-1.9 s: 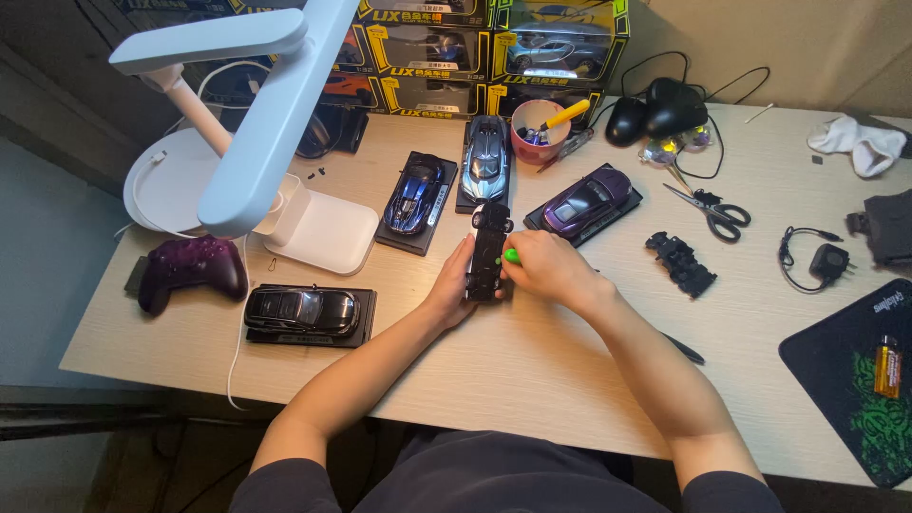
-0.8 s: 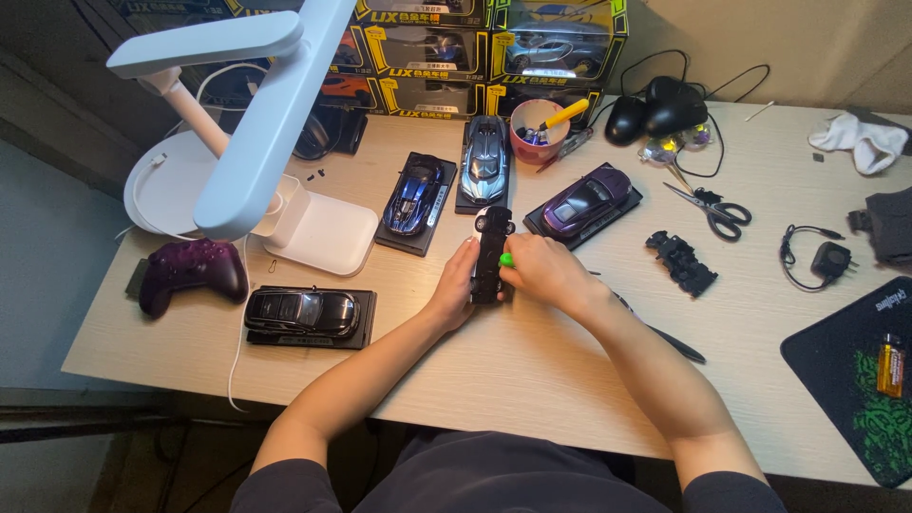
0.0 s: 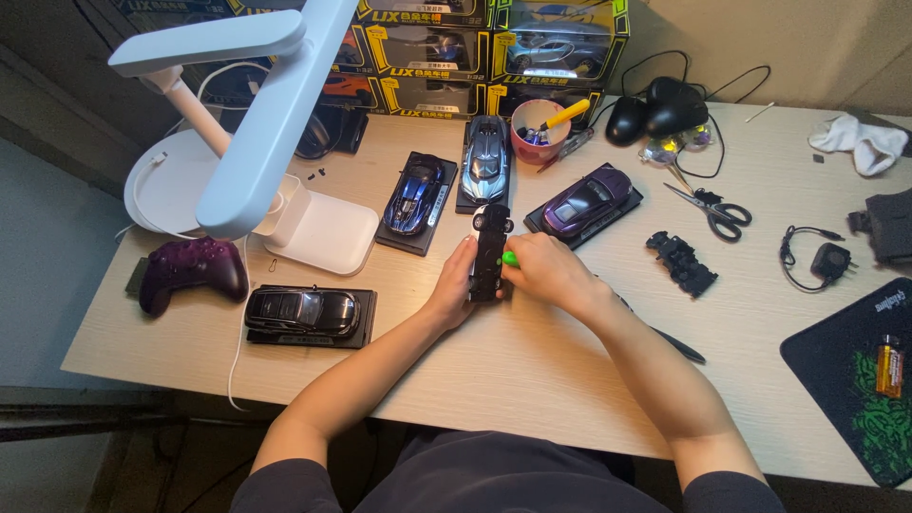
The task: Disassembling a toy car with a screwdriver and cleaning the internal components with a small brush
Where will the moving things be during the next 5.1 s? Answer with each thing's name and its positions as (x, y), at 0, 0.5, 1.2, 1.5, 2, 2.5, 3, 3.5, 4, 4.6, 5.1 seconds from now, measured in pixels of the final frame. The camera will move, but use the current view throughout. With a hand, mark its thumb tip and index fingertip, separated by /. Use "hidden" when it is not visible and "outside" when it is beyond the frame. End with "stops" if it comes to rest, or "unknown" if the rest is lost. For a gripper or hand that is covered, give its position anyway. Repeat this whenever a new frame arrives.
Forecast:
black toy car chassis: (489, 254) (489, 254) (489, 254) (489, 254) (486, 251) (488, 252) (488, 253) (488, 253) (489, 253) (473, 244) (474, 245)
green-handled screwdriver: (510, 258) (509, 258) (509, 259) (509, 259) (508, 259) (511, 255) (516, 253) (515, 254) (513, 255) (553, 224) (535, 233)
left hand: (477, 240)/(492, 244) (477, 239)/(493, 243) (477, 238)/(493, 243) (477, 237)/(492, 243) (474, 237)/(492, 240) (476, 237)/(492, 244) (478, 238)/(494, 245) (475, 237)/(492, 242) (476, 238)/(492, 245) (449, 225)/(489, 236) (451, 225)/(491, 238)
right hand: (502, 265)/(512, 259) (503, 265)/(512, 259) (502, 264)/(512, 259) (503, 264)/(513, 259) (503, 263)/(511, 258) (505, 263)/(513, 259) (503, 263)/(510, 262) (502, 261)/(516, 259) (504, 262)/(513, 256) (547, 210)/(554, 221) (531, 220)/(533, 230)

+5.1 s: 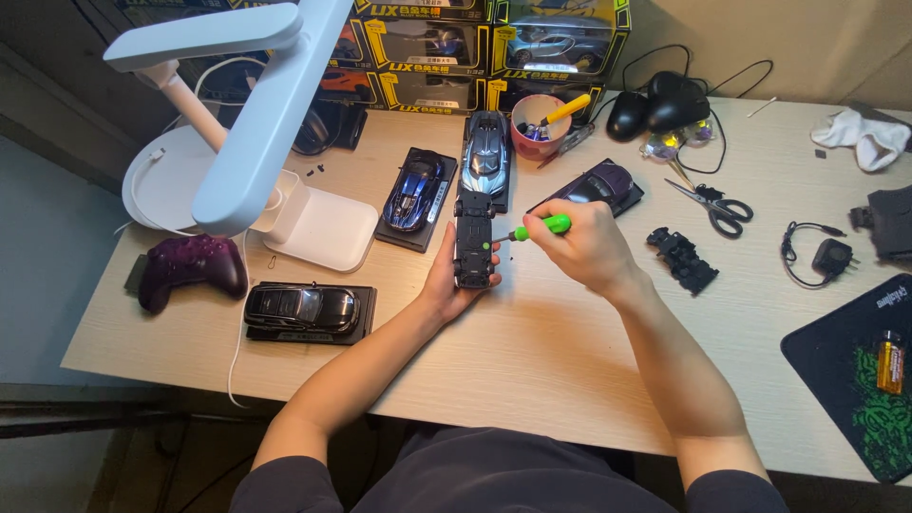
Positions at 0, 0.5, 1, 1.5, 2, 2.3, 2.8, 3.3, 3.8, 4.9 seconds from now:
black toy car chassis: (473, 241) (474, 240) (480, 244) (481, 244) (485, 246) (485, 245) (488, 249) (491, 251) (493, 253) (487, 247)
green-handled screwdriver: (534, 229) (535, 229) (537, 233) (537, 227) (517, 244) (517, 246) (513, 248) (512, 252) (511, 259) (517, 258)
left hand: (451, 221)/(491, 235) (451, 221)/(491, 235) (458, 224)/(496, 239) (459, 223)/(498, 239) (461, 225)/(504, 245) (469, 227)/(500, 238) (475, 233)/(495, 240) (479, 234)/(497, 240) (483, 235)/(502, 239) (475, 228)/(496, 237)
right hand: (530, 216)/(533, 226) (528, 217)/(531, 226) (534, 221)/(551, 228) (536, 225)/(544, 218) (502, 251)/(508, 243) (506, 250)/(510, 251) (507, 254)/(515, 256) (506, 256)/(519, 258) (506, 270)/(520, 259) (508, 263)/(519, 259)

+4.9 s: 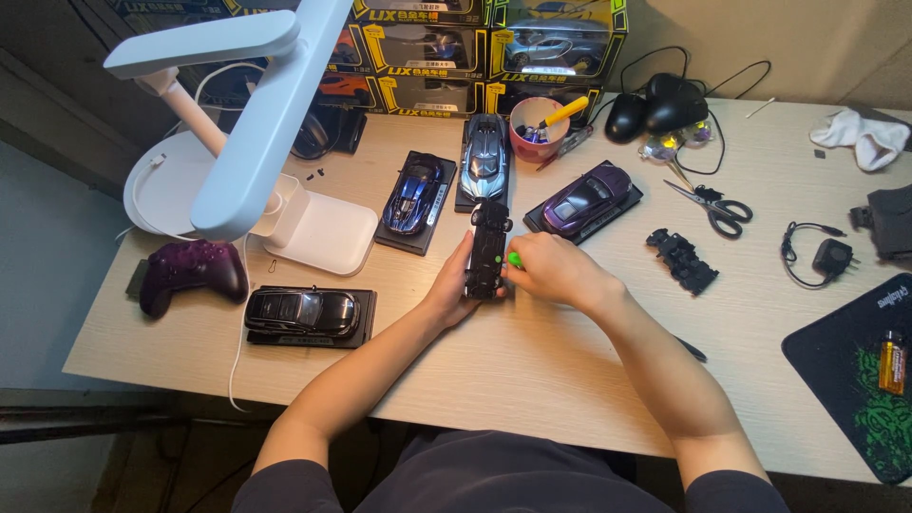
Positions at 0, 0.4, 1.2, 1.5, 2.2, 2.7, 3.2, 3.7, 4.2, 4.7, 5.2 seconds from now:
black toy car chassis: (486, 249) (486, 249) (470, 243) (473, 244) (474, 244) (472, 245) (481, 250) (497, 262) stops
green-handled screwdriver: (516, 261) (516, 261) (520, 259) (518, 258) (522, 253) (545, 231) (552, 227) (534, 241) stops
left hand: (474, 231)/(496, 240) (473, 231)/(497, 241) (447, 224)/(486, 236) (450, 225)/(490, 237) (453, 225)/(491, 238) (451, 226)/(489, 238) (462, 234)/(498, 244) (488, 254)/(497, 230) stops
right hand: (507, 266)/(518, 262) (507, 266)/(519, 263) (524, 263)/(530, 264) (521, 263)/(527, 266) (520, 258)/(526, 260) (528, 233)/(541, 242) (527, 231)/(531, 210) (493, 256)/(514, 214) (495, 252)/(514, 222) stops

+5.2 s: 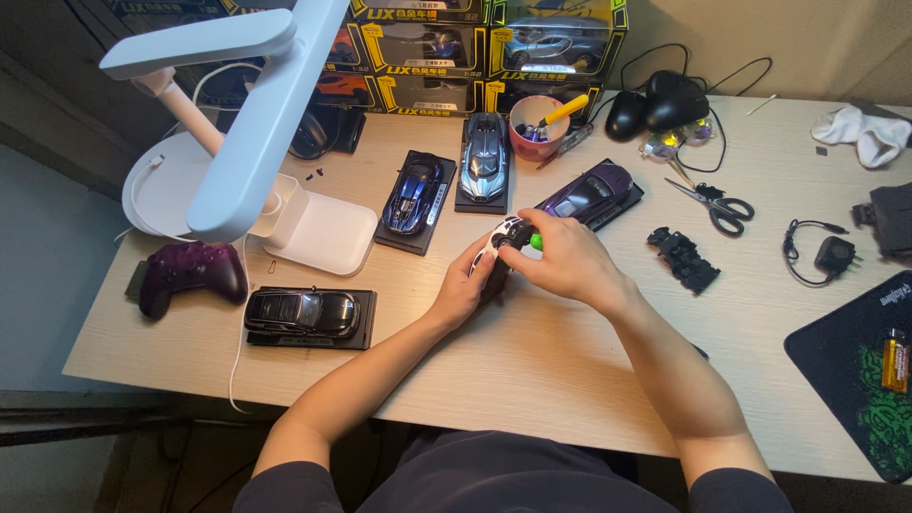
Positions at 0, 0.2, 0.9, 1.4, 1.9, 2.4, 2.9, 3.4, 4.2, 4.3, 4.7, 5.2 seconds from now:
white toy car body: (494, 245) (495, 244) (494, 247) (458, 235) (458, 233) (457, 233) (453, 238) (449, 235) (448, 236) (449, 235) (449, 237) (461, 239)
black toy car chassis: (502, 261) (502, 259) (509, 250) (460, 234) (459, 232) (459, 232) (460, 237) (456, 234) (455, 235) (457, 236) (456, 236) (464, 238)
green-handled screwdriver: (536, 241) (536, 241) (543, 238) (570, 226) (512, 258) (503, 262) stops
left hand: (490, 252)/(498, 229) (491, 250)/(498, 226) (502, 258)/(499, 226) (436, 218)/(478, 225) (434, 218)/(479, 228) (434, 221)/(476, 227) (466, 240)/(459, 234) (461, 233)/(455, 232) (458, 230)/(454, 231) (459, 230)/(457, 231) (456, 229)/(455, 233) (442, 222)/(463, 232)
right hand: (503, 251)/(521, 218) (503, 251)/(522, 215) (507, 260)/(522, 211) (546, 209)/(551, 231) (507, 255)/(513, 250) (489, 259)/(499, 254) (507, 262)/(544, 285) (515, 271)/(523, 270) (503, 277)/(521, 274) (501, 279)/(518, 274) (505, 256)/(528, 267) (503, 275)/(518, 268)

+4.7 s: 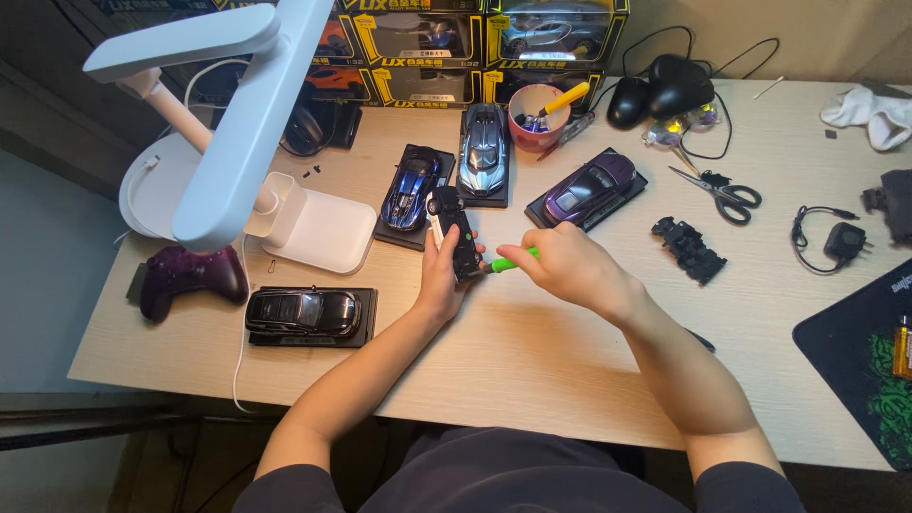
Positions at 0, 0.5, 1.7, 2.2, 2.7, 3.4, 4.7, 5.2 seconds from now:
white toy car body: (449, 234) (462, 235) (445, 229) (453, 214) (482, 245) (459, 236) (532, 317) (526, 319)
black toy car chassis: (456, 232) (464, 234) (451, 227) (462, 216) (467, 229) (475, 249) stops
green-handled screwdriver: (509, 261) (503, 265) (516, 253) (587, 210) (601, 214) (631, 212) (563, 277) (551, 266)
left hand: (456, 225)/(455, 229) (441, 219)/(463, 228) (431, 220)/(449, 223) (469, 227)/(448, 192) (489, 270)/(476, 227) (441, 222)/(471, 220) (540, 348)/(544, 296) (477, 279)/(461, 236)
right hand: (506, 252)/(529, 262) (503, 272)/(519, 265) (517, 251)/(536, 258) (602, 205)/(606, 199) (607, 221)/(620, 205) (636, 215)/(649, 202) (576, 303)/(584, 289) (561, 286)/(565, 264)

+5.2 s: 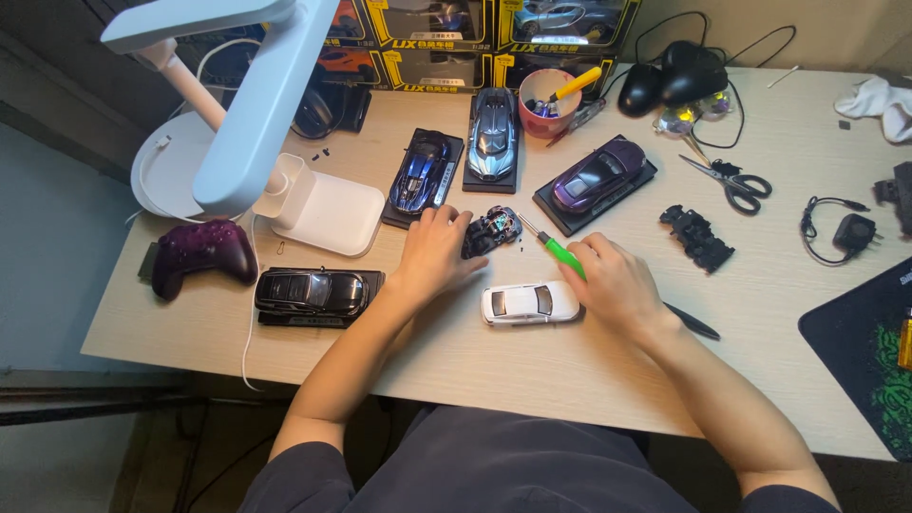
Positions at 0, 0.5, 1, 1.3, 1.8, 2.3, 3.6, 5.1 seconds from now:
left hand: (483, 263)/(467, 220) (485, 256)/(469, 226) (490, 261)/(464, 227) (492, 261)/(465, 223) (493, 260)/(467, 227) (494, 256)/(466, 228) (494, 264)/(468, 236) (467, 270)/(474, 245)
right hand: (566, 271)/(571, 249) (515, 257)/(498, 217) (507, 245)/(493, 222) (503, 248)/(489, 223) (508, 247)/(491, 225) (507, 245)/(490, 220) (507, 253)/(492, 235) (499, 264)/(504, 243)

